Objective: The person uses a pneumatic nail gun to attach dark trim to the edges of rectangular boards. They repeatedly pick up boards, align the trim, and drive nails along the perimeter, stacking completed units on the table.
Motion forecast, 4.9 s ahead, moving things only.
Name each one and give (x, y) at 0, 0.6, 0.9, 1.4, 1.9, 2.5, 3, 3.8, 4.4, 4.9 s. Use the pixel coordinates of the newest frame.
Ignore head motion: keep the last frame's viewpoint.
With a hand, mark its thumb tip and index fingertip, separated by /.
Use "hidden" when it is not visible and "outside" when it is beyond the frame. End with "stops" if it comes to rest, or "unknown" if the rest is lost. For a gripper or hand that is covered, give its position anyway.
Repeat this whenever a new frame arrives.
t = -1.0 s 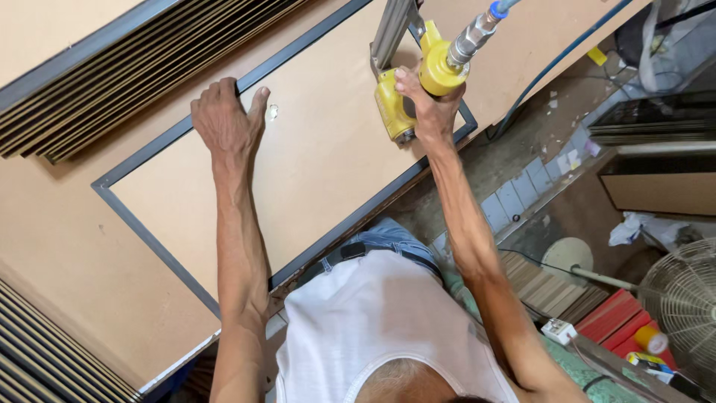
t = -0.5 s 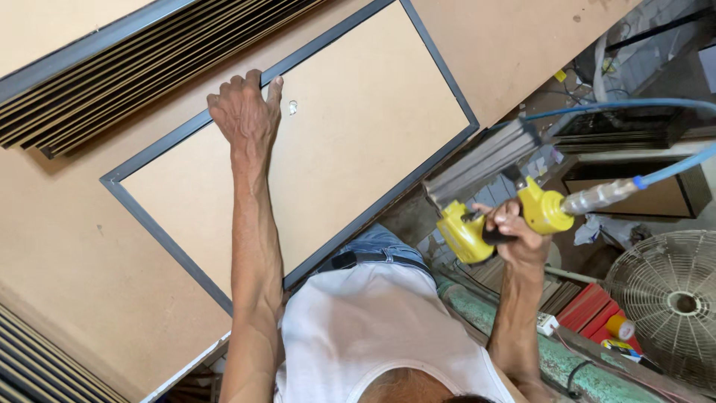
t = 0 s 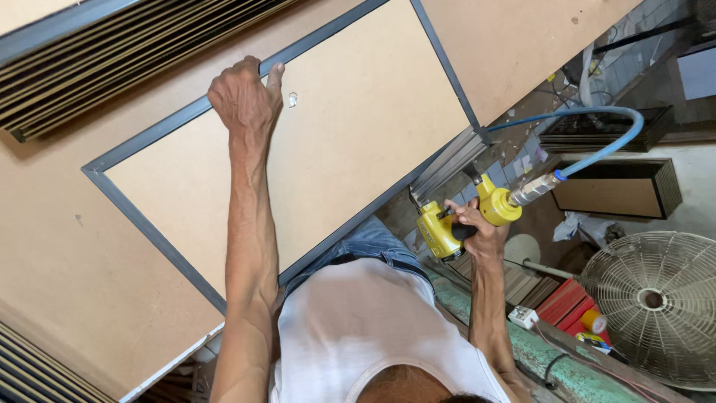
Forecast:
yellow pneumatic nail gun: (456, 207) (456, 107) (432, 108) (442, 104) (448, 99) (446, 97) stops
rectangular board with dark trim: (293, 140) (284, 152) (289, 142) (295, 145) (305, 139) (311, 139) (315, 134) (320, 132) (310, 138) (305, 143)
left hand: (281, 70)/(258, 79) (283, 67)/(255, 71) (282, 69)/(256, 71) (268, 69)/(249, 62) (272, 62)/(254, 56) (268, 44)/(220, 18) (283, 61)/(256, 55) (282, 59)/(255, 52) (285, 60)/(259, 53) (287, 60)/(261, 54)
right hand: (464, 211)/(470, 205) (455, 126)/(462, 119) (428, 130)/(440, 104) (436, 113)/(442, 114) (436, 107)/(444, 114) (437, 107)/(443, 114) (439, 102)/(443, 110) (439, 103)/(442, 109) stops

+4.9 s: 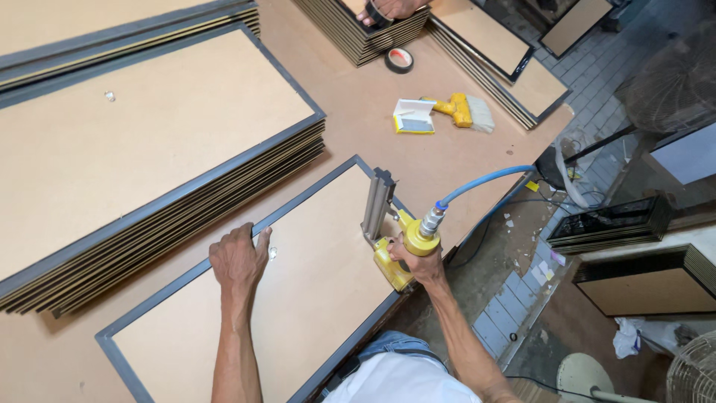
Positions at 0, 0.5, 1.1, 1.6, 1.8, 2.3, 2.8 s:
yellow pneumatic nail gun: (397, 235) (403, 228) (383, 188) (379, 186) (381, 190) (333, 228) (298, 240)
rectangular board with dark trim: (285, 293) (280, 302) (278, 308) (280, 313) (282, 314) (281, 307) (283, 314)
left hand: (269, 230)/(251, 229) (273, 238)/(255, 234) (283, 239)/(261, 243) (285, 238)/(262, 241) (286, 239)/(264, 242) (254, 262)/(235, 255) (239, 263)/(237, 254)
right hand: (394, 245)/(400, 244) (412, 231)/(415, 228) (393, 193)/(392, 191) (388, 188)/(387, 183) (391, 193)/(389, 186) (350, 243)/(345, 232) (311, 255)/(311, 242)

